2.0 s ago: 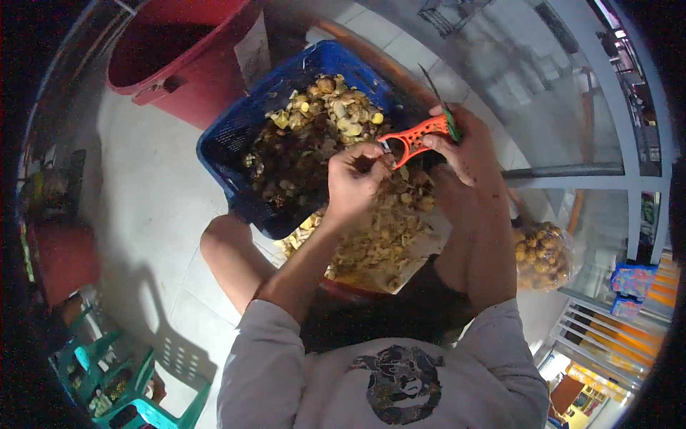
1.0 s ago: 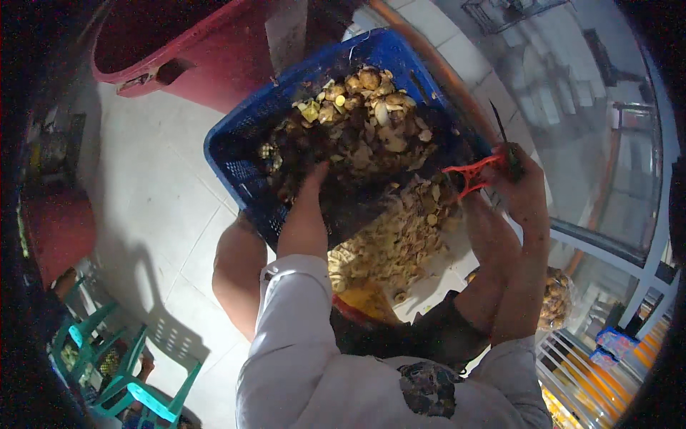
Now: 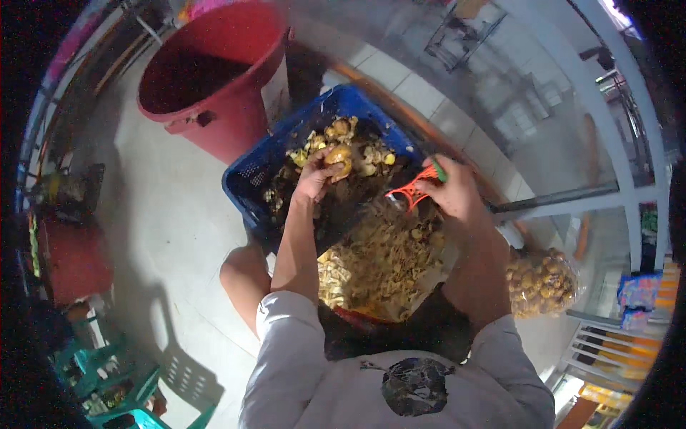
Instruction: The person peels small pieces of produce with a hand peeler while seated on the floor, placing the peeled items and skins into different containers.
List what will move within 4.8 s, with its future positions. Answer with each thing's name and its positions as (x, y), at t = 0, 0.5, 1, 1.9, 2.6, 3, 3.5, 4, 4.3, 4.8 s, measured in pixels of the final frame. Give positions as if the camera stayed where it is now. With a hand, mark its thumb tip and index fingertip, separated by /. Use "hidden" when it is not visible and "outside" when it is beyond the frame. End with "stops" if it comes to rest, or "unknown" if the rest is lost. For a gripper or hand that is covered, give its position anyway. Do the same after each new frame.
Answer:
orange Y-shaped peeler: (416, 188) (402, 229) (418, 214) (398, 225) (391, 228) (406, 223) (383, 230) (404, 221) (409, 217) (416, 204)
green-handled knife: (435, 166) (400, 208) (422, 190) (399, 204) (390, 206) (411, 199) (384, 211) (411, 197) (425, 193) (438, 167)
yellow potato: (339, 161) (377, 210) (380, 208) (362, 208) (370, 218) (361, 203) (362, 203) (367, 206) (353, 195) (386, 219)
left hand: (343, 165)/(339, 149) (365, 201)/(377, 193) (368, 208)/(374, 198) (374, 218)/(361, 193) (381, 226)/(367, 201) (367, 213)/(354, 184) (371, 212)/(354, 188) (362, 217)/(356, 188) (343, 196)/(348, 177) (393, 237)/(386, 196)
right hand: (418, 186)/(430, 166) (411, 223)/(414, 201) (428, 208)/(431, 197) (400, 224)/(405, 199) (406, 221)/(404, 209) (408, 223)/(418, 207) (392, 227)/(398, 212) (408, 220)/(417, 207) (410, 215)/(424, 198) (426, 170)/(434, 175)

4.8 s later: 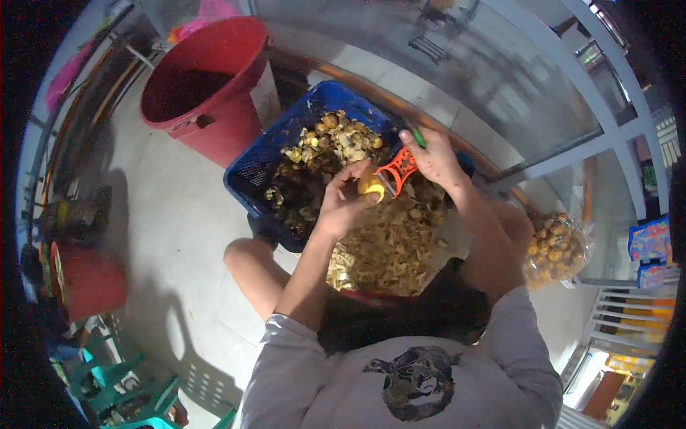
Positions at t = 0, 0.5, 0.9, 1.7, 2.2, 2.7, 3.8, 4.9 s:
orange Y-shaped peeler: (399, 168) (395, 173) (395, 171) (410, 153) (397, 167) (393, 168) (391, 170) (379, 185)
green-handled knife: (414, 132) (401, 131) (402, 127) (421, 113) (407, 119) (404, 119) (400, 121) (384, 132)
yellow potato: (371, 184) (370, 189) (375, 196) (373, 199) (360, 185) (367, 192) (365, 196) (361, 189)
left hand: (380, 199)/(369, 164) (379, 202)/(370, 172) (375, 208)/(366, 173) (365, 215)/(361, 184) (361, 204)/(362, 176) (363, 208)/(364, 177) (358, 209)/(361, 175) (353, 208)/(355, 167)
right hand: (402, 135)/(413, 141) (398, 137)/(407, 142) (397, 135)/(407, 139) (412, 122)/(420, 128) (402, 127)/(413, 135) (401, 127)/(411, 132) (399, 129)/(409, 130) (388, 137)/(401, 139)

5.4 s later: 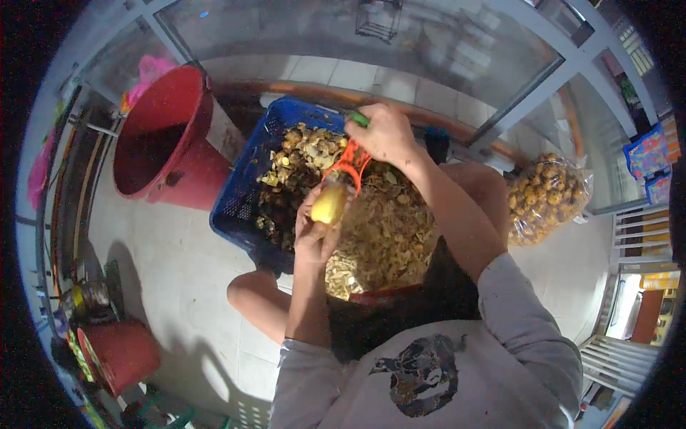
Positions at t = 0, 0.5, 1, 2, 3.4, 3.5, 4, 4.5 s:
orange Y-shaped peeler: (352, 162) (356, 159) (344, 179) (348, 176) (350, 188) (362, 153) (361, 158) (350, 187)
green-handled knife: (352, 115) (358, 111) (339, 127) (345, 124) (337, 137) (358, 104) (358, 106) (339, 131)
yellow potato: (330, 203) (328, 203) (327, 203) (321, 196) (336, 203) (343, 213) (334, 209) (326, 203)
left hand: (323, 228)/(329, 180) (329, 226)/(325, 184) (322, 226)/(323, 187) (322, 217)/(318, 184) (340, 223)/(329, 183) (346, 237)/(341, 191) (336, 235)/(328, 186) (323, 224)/(327, 180)
right hand: (347, 124)/(358, 127) (353, 123)/(363, 129) (338, 138)/(351, 135) (344, 131)/(355, 133) (340, 143)/(351, 131) (352, 119)/(363, 116) (354, 118)/(371, 120) (341, 141)/(357, 139)

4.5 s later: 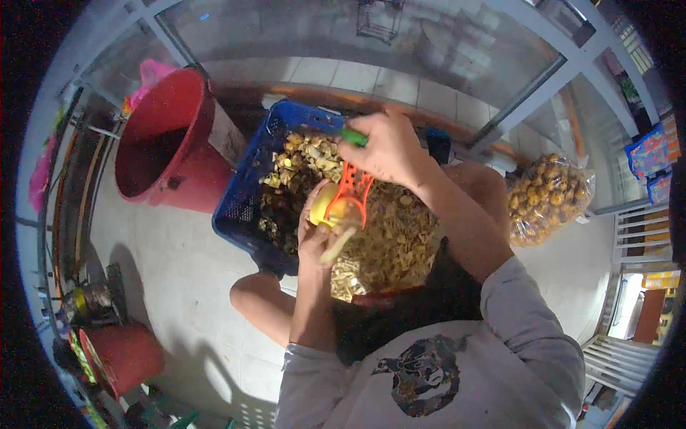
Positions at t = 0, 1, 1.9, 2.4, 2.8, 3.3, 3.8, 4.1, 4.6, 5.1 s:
orange Y-shaped peeler: (353, 190) (369, 145) (361, 167) (368, 152) (338, 195) (349, 159) (359, 157) (372, 144) (394, 126) (385, 143)
green-handled knife: (342, 133) (377, 98) (361, 112) (376, 101) (332, 149) (356, 108) (369, 104) (378, 87) (406, 80) (387, 98)
yellow potato: (329, 206) (326, 186) (333, 209) (323, 203) (319, 216) (321, 211) (315, 216) (285, 182) (245, 173) hidden
left hand: (327, 227)/(330, 182) (318, 213)/(319, 173) (328, 227)/(331, 190) (328, 220)/(311, 182) (332, 216)/(310, 189) (303, 235)/(319, 193) (266, 241)/(319, 197) (253, 181)/(287, 171) (231, 162)/(245, 165) (267, 202)/(267, 206)
right hand: (343, 143)/(360, 141) (370, 107)/(381, 110) (355, 124)/(368, 127) (368, 111)/(380, 113) (330, 153)/(345, 143) (351, 121)/(360, 120) (362, 111)/(376, 114) (369, 99)/(382, 103) (393, 84)/(401, 95) (378, 104)/(388, 110)

